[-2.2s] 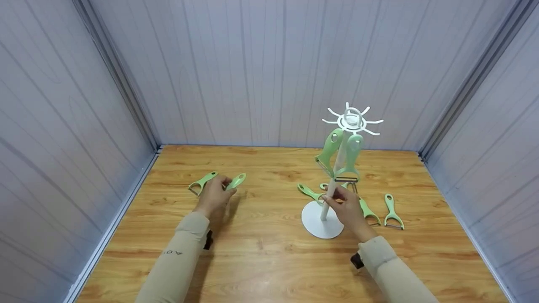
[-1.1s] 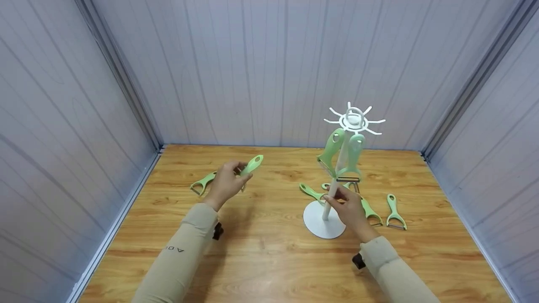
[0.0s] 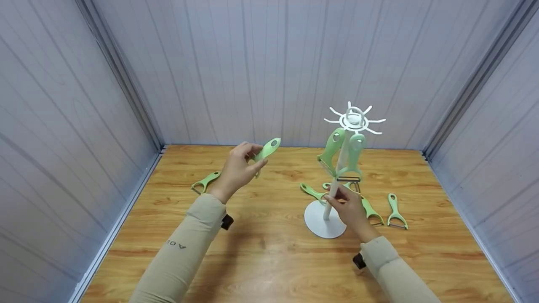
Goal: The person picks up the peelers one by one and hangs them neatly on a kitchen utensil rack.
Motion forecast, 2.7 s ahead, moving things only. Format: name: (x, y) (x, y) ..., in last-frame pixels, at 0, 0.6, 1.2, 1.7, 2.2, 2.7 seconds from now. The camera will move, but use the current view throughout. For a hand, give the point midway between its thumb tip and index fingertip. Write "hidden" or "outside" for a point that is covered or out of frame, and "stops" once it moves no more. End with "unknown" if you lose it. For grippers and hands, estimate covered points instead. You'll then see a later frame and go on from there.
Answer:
green vegetable peeler: (264, 152) (278, 146) (288, 139) (298, 132) (307, 128) (315, 130)
left hand: (263, 154) (275, 148) (288, 141) (296, 134) (306, 130) (312, 132)

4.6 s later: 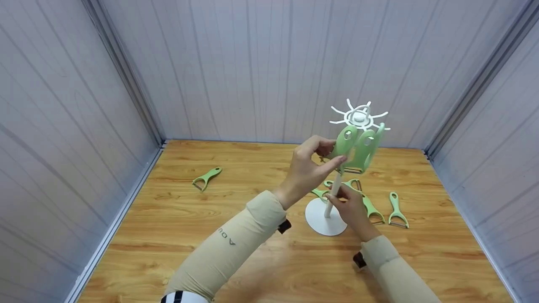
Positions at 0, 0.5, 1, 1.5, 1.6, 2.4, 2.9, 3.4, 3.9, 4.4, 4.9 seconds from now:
left hand: (339, 151) (332, 153) (312, 153) (294, 154) (290, 154) (252, 157) (237, 160) (227, 159) (218, 157) (209, 156) (207, 165)

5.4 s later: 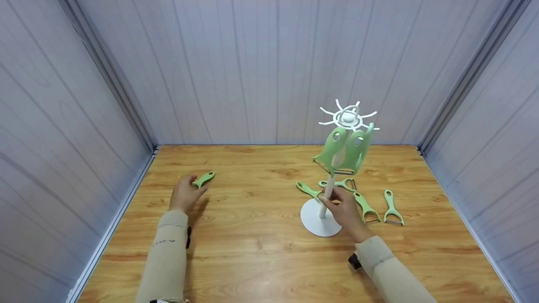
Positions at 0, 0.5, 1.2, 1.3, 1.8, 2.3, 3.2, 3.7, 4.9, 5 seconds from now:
green vegetable peeler: (200, 181) (201, 180) (209, 187) (215, 188) (228, 195) (230, 193) (237, 192) (243, 174) (265, 152) (267, 150)
left hand: (198, 180) (198, 188) (205, 194) (209, 196) (221, 198) (229, 191) (237, 192) (242, 175) (264, 153) (266, 151)

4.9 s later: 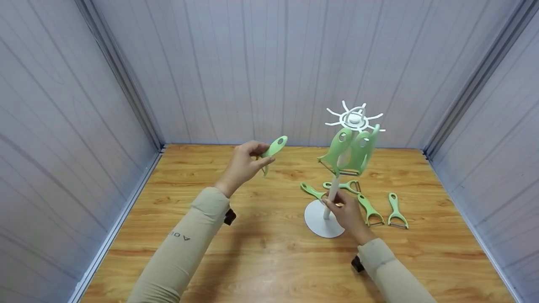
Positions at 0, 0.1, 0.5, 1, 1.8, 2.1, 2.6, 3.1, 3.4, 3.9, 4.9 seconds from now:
green vegetable peeler: (272, 151) (274, 149) (282, 144) (295, 139) (315, 134) (321, 135) stops
left hand: (270, 153) (273, 151) (280, 147) (293, 143) (312, 139) (317, 139) (322, 142) (319, 143) (315, 145) (303, 149) (294, 160)

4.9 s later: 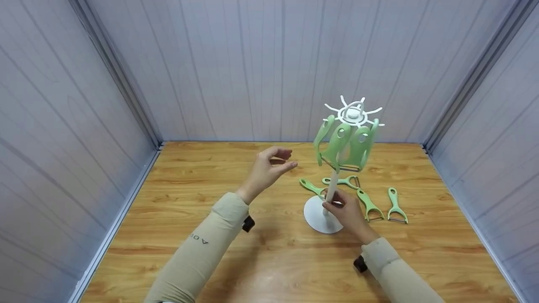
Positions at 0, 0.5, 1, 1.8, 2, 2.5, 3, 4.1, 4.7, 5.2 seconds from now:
green vegetable peeler: (313, 188) (313, 188) (313, 188) (313, 188) (313, 188) (313, 188) (313, 188) (311, 185) (304, 188) (295, 187)
left hand: (292, 156) (300, 165) (300, 170) (294, 172) (293, 173) (294, 179) (297, 183) (298, 192) (290, 190) (291, 187)
right hand: (321, 197) (330, 199) (332, 189) (331, 171) stops

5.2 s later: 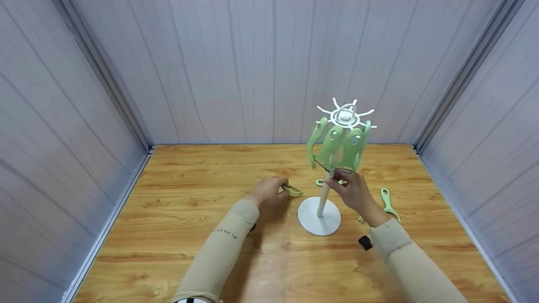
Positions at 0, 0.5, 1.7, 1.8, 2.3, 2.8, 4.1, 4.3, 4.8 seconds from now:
green vegetable peeler: (289, 190) (286, 189) (277, 183) (277, 181) (272, 169) (274, 160) (282, 145) (284, 139) (292, 125)
left hand: (285, 190) (286, 188) (277, 186) (277, 184) (273, 173) (274, 163) (284, 143) (286, 138) (293, 123)

